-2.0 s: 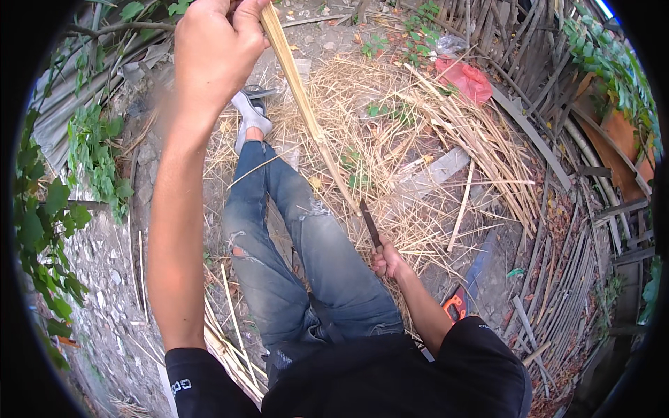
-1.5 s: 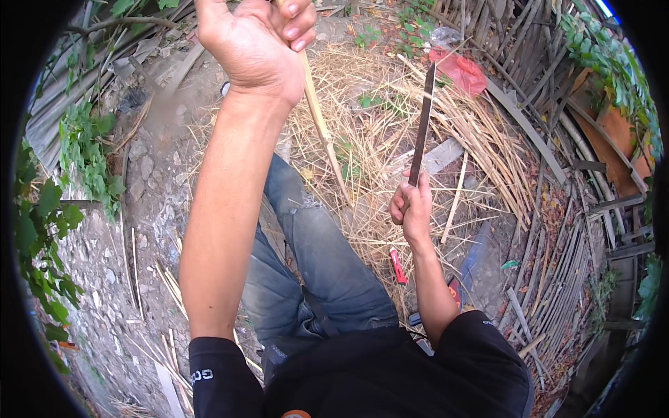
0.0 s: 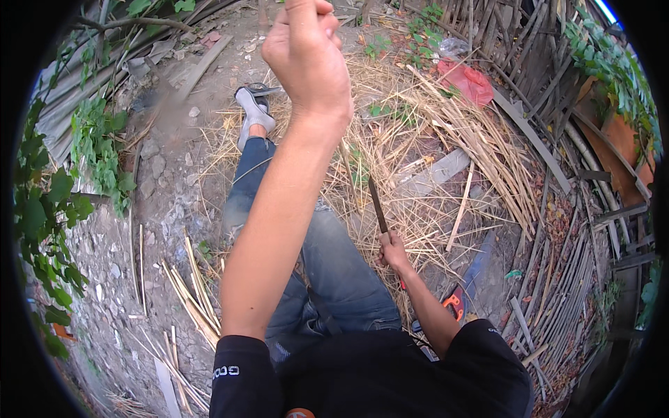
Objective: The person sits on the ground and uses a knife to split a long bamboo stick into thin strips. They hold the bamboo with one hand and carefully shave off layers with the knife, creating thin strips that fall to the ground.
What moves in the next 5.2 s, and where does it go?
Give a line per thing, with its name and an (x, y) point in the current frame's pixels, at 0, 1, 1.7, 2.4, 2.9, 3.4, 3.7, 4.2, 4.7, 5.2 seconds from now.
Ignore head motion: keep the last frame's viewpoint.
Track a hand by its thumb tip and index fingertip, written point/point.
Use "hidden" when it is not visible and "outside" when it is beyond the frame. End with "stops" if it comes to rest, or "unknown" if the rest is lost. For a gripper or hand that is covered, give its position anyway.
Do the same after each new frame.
long flat bamboo strip: (345, 146) (455, 257) (349, 29) (352, 192) (349, 187) (339, 140) (338, 149) (338, 157) (308, 138) (340, 166)
long dark-bladed knife: (379, 211) (399, 222) (385, 214) (383, 211) (373, 219) (367, 226) (386, 167) (367, 230) (400, 173) (390, 195)
left hand: outside/(317, 10) (583, 319)/(590, 256) (385, 6)/(418, 27) outside/(376, 14) outside/(370, 16) (294, 42)/(329, 79) (278, 49)/(316, 84) (280, 54)/(314, 87) (221, 85)/(273, 113) (275, 55)/(313, 101)
right hand: (380, 236)/(381, 238) (393, 245)/(395, 242) (380, 233)/(380, 244) (380, 241)/(380, 250) (371, 247)/(371, 254) (368, 250)/(370, 256) (402, 194)/(390, 211) (379, 236)/(378, 255) (413, 214)/(408, 238) (400, 229)/(398, 251)

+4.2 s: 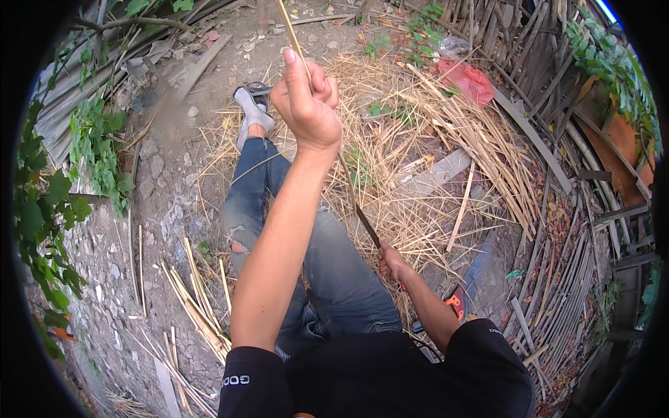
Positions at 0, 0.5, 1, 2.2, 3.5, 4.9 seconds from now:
long flat bamboo strip: (341, 157) (310, 137) (343, 167) (371, 180) (349, 169) (326, 173)
long dark-bladed knife: (370, 230) (404, 173) (393, 196) (427, 181) (456, 188) (381, 222)
left hand: (282, 50)/(317, 85) (221, 82)/(274, 111) (275, 51)/(316, 99) (321, 56)/(348, 111) (277, 69)/(314, 104) (255, 90)/(293, 122)
right hand: (382, 236)/(381, 255) (417, 215)/(411, 240) (403, 231)/(400, 252) (414, 230)/(398, 244) (438, 228)/(415, 237) (394, 239)/(392, 262)

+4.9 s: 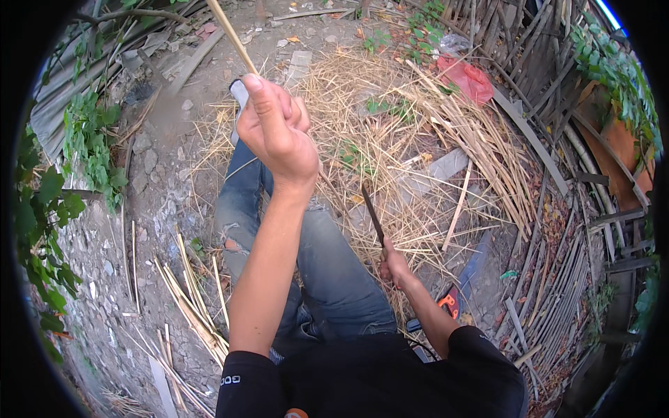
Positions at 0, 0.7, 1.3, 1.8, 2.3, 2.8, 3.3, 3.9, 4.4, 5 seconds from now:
long flat bamboo strip: (320, 176) (321, 177) (291, 133) (296, 110) (268, 116) (311, 104) (276, 114) (263, 129) (282, 122) (264, 110)
long dark-bladed knife: (375, 219) (433, 197) (362, 234) (373, 221) (365, 237) (368, 242) (364, 240) (368, 239) (364, 240) (376, 205)
left hand: (244, 87)/(285, 121) (237, 83)/(278, 118) (262, 122)/(301, 152) (282, 112)/(319, 138) (254, 119)/(291, 138) (303, 109)/(329, 137) (268, 121)/(298, 142) (272, 139)/(296, 158) (285, 115)/(304, 131) (263, 111)/(286, 129)
right hand: (388, 237)/(385, 260) (423, 231)/(402, 246) (373, 256)/(375, 274) (383, 234)/(382, 256) (377, 247)/(373, 266) (379, 253)/(378, 273) (376, 250)/(374, 269) (378, 263)/(377, 282) (377, 255)/(375, 274) (392, 232)/(388, 253)

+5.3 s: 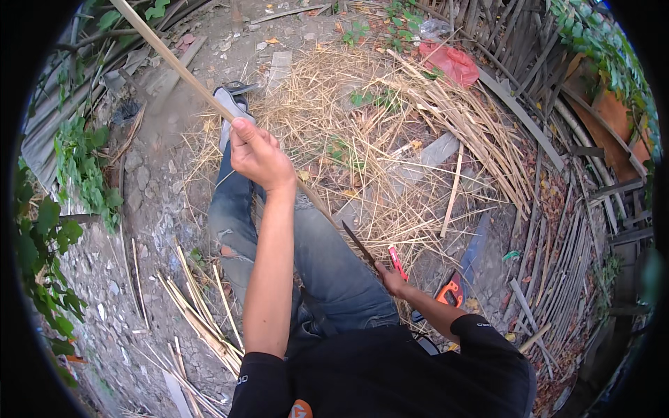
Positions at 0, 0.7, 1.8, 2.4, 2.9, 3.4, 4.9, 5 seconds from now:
long flat bamboo strip: (236, 123) (265, 147) (283, 139) (272, 141) (251, 163) (235, 156) (280, 111) (274, 110)
long dark-bladed knife: (361, 247) (357, 223) (403, 204) (366, 235) (361, 237) (361, 231) (366, 231) (370, 223)
left hand: (234, 121)/(260, 136) (243, 140)/(276, 159) (269, 142)/(299, 159) (263, 146)/(290, 160) (228, 164)/(259, 166) (230, 162)/(261, 169) (283, 101)/(297, 116) (279, 99)/(293, 114)
right hand: (378, 257)/(382, 274) (373, 245)/(377, 266) (394, 238)/(378, 248) (379, 249)/(379, 266) (386, 234)/(384, 254) (375, 245)/(374, 263) (380, 239)/(382, 260) (382, 237)/(382, 258)

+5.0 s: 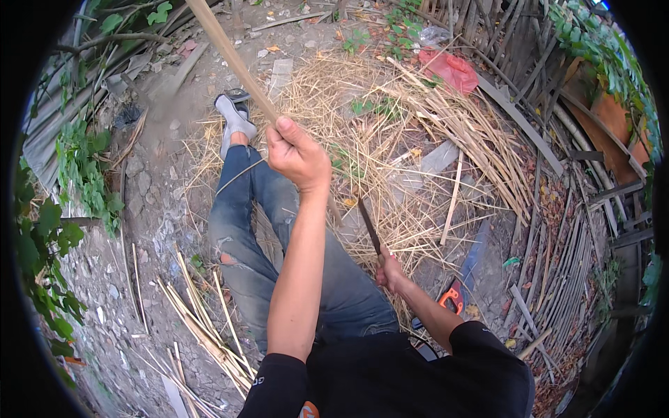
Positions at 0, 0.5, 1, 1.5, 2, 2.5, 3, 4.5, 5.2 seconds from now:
long flat bamboo strip: (275, 118) (255, 124) (248, 134) (229, 157) (216, 173) (215, 188) (226, 204) (215, 311) (195, 282)
long dark-bladed knife: (371, 230) (365, 234) (362, 232) (359, 248) (360, 253) (360, 256) (357, 257) (415, 171) (365, 185)
left hand: (280, 107)/(294, 122) (259, 126)/(281, 139) (246, 135)/(273, 145) (218, 153)/(251, 161) (213, 176)/(244, 186) (208, 196)/(241, 202) (209, 209)/(245, 206) (117, 371)/(136, 366) (131, 314)/(153, 296)
right hand: (383, 244)/(382, 265) (378, 241)/(379, 264) (376, 246)/(377, 267) (375, 258)/(373, 276) (374, 258)/(379, 278) (375, 263)/(378, 284) (371, 267)/(377, 288) (391, 205)/(398, 212) (361, 218)/(360, 226)

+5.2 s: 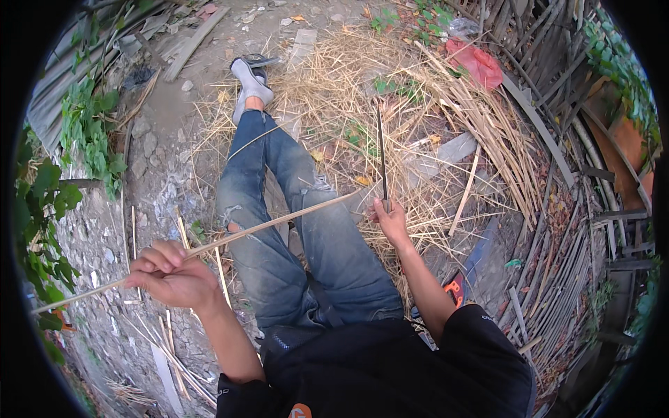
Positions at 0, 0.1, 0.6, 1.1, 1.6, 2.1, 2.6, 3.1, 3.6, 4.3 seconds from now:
long flat bamboo strip: (199, 251) (228, 225) (270, 147) (279, 115) (248, 105) (233, 113) (237, 109) (245, 104) (271, 112) (242, 134)
long dark-bladed knife: (383, 165) (389, 179) (379, 212) (364, 222) (444, 157) (439, 159) (440, 159) (384, 196) (403, 169) (434, 192)
left hand: (124, 285)/(150, 265) (148, 253)/(182, 235) (280, 149)/(301, 155) (286, 114)/(304, 128) (251, 94)/(269, 110) (233, 102)/(254, 116) (239, 99)/(261, 116) (245, 103)/(274, 120) (263, 116)/(297, 141) (238, 135)/(273, 149)
right hand: (375, 198)/(372, 206) (382, 212)/(381, 220) (384, 240)/(387, 228) (371, 250)/(376, 232) (421, 212)/(436, 191) (430, 203)/(440, 184) (428, 209)/(440, 188) (391, 229)/(394, 214) (401, 217)/(409, 198) (414, 226)/(424, 208)

